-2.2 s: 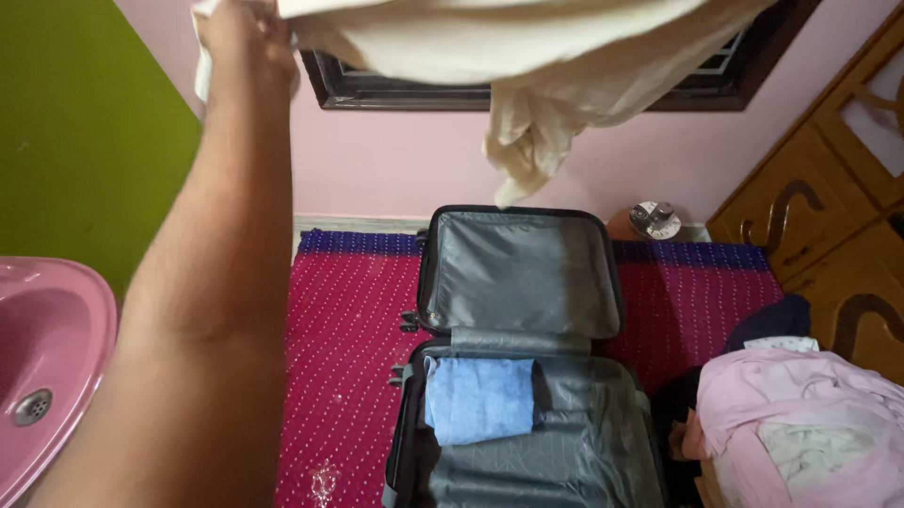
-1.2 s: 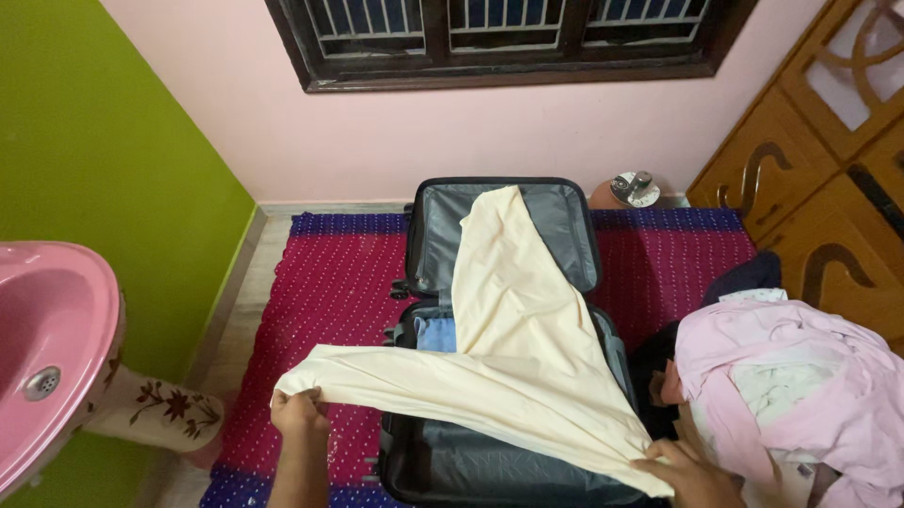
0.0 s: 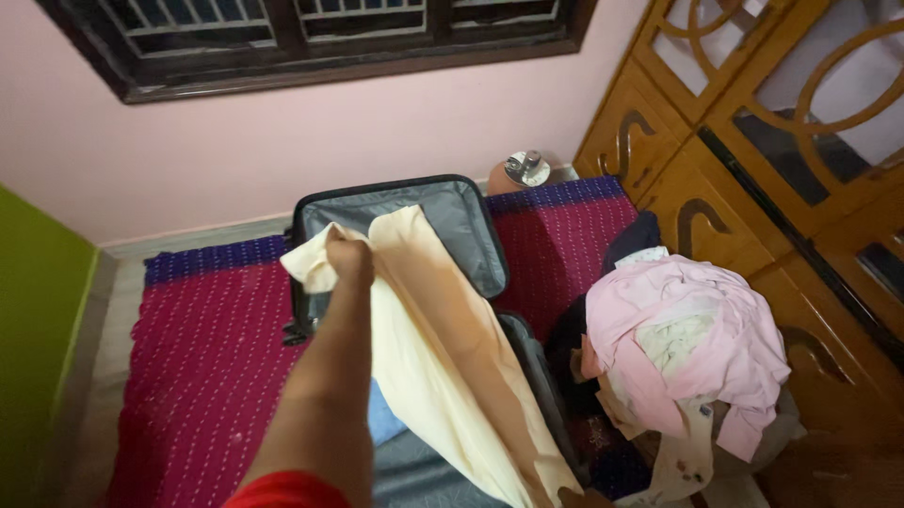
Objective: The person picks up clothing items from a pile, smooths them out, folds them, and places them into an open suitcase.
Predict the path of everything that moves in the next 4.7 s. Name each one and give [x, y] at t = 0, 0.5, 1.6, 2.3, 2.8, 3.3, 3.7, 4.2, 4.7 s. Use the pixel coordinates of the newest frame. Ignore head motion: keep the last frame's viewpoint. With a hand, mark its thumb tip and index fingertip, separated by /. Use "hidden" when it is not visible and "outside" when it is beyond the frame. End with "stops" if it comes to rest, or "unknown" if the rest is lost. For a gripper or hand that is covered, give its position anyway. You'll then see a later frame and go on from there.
cream pants: [441, 353] [456, 359] [433, 364] [420, 360] [438, 368] [431, 371] [432, 376] [440, 378] [431, 375]
left hand: [341, 222]/[332, 216] [450, 261]/[423, 245] [490, 497]/[496, 483] [454, 460]/[434, 441] outside/[458, 460] [451, 506]/[447, 472] [448, 506]/[445, 492] outside/[440, 477] [431, 479]/[418, 464]

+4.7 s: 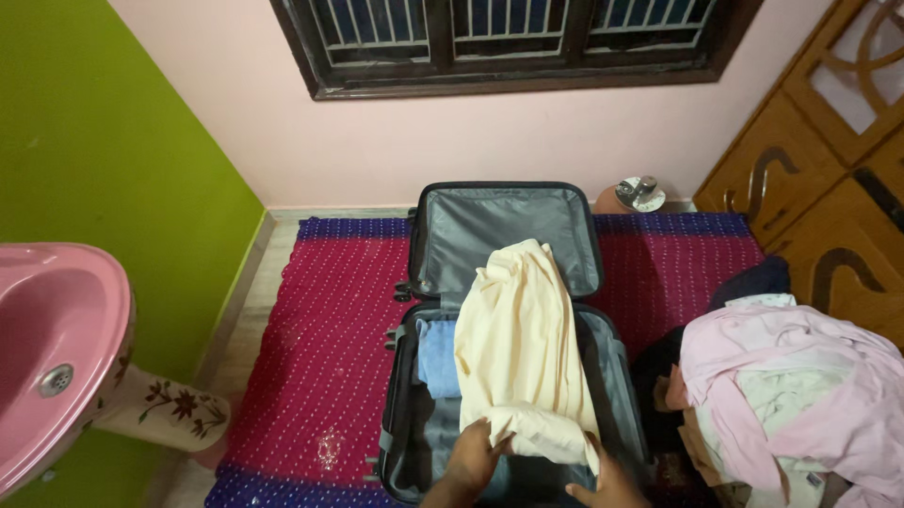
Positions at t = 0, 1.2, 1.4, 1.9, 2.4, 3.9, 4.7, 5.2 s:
cream pants: [523, 356] [527, 377] [528, 377] [530, 369] [529, 379] [531, 396] [538, 390] [543, 421]
left hand: [506, 443]/[496, 428] [523, 493]/[506, 408] [510, 482]/[525, 441] [518, 444]/[516, 424] [510, 480]/[490, 408] [502, 447]/[481, 426] [486, 451]/[491, 412] [496, 425]/[486, 418]
right hand: [567, 483]/[575, 425] [550, 450]/[577, 427] [549, 454]/[578, 428] [563, 481]/[551, 420] [567, 443]/[573, 419] [556, 483]/[558, 428] [584, 443]/[577, 423] [585, 425]/[598, 420]

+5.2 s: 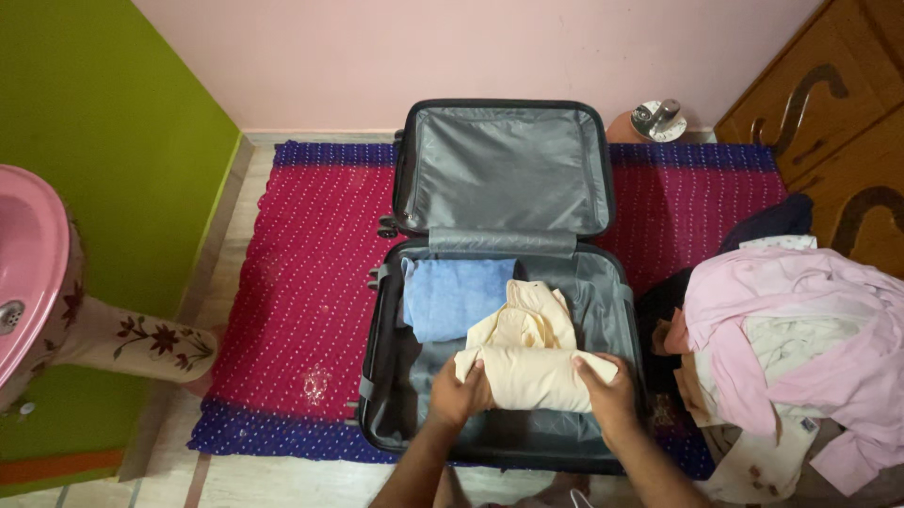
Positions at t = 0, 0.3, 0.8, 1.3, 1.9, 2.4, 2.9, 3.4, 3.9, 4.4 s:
cream pants: [531, 360] [526, 366] [523, 368] [515, 365] [519, 344] [503, 358] [466, 356] [460, 359] [461, 352] [457, 350]
left hand: [481, 365]/[471, 357] [478, 376]/[460, 367] [485, 379]/[469, 372] [458, 358]/[451, 374] [493, 355]/[452, 341] [473, 356]/[438, 352] [453, 353]/[436, 319] [447, 376]/[451, 325] [466, 374]/[448, 318] [470, 365]/[445, 291]
right hand: [576, 365]/[589, 359] [560, 377]/[609, 348] [551, 392]/[577, 343] [560, 397]/[547, 361] [547, 342]/[562, 329] [529, 358]/[530, 352] [491, 356]/[492, 348] [488, 352]/[486, 340] [483, 343]/[502, 331] [457, 334]/[468, 286]

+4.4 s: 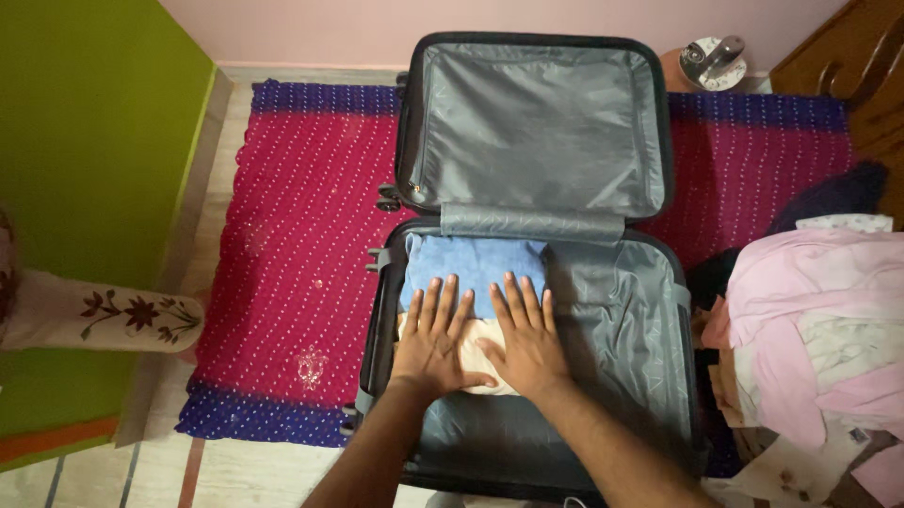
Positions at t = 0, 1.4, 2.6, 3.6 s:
left hand: [494, 383]/[465, 291] [490, 370]/[465, 288] [494, 372]/[471, 276] [522, 330]/[491, 254]
right hand: [479, 343]/[494, 286] [472, 332]/[490, 279] [474, 332]/[494, 273] [510, 368]/[525, 297]

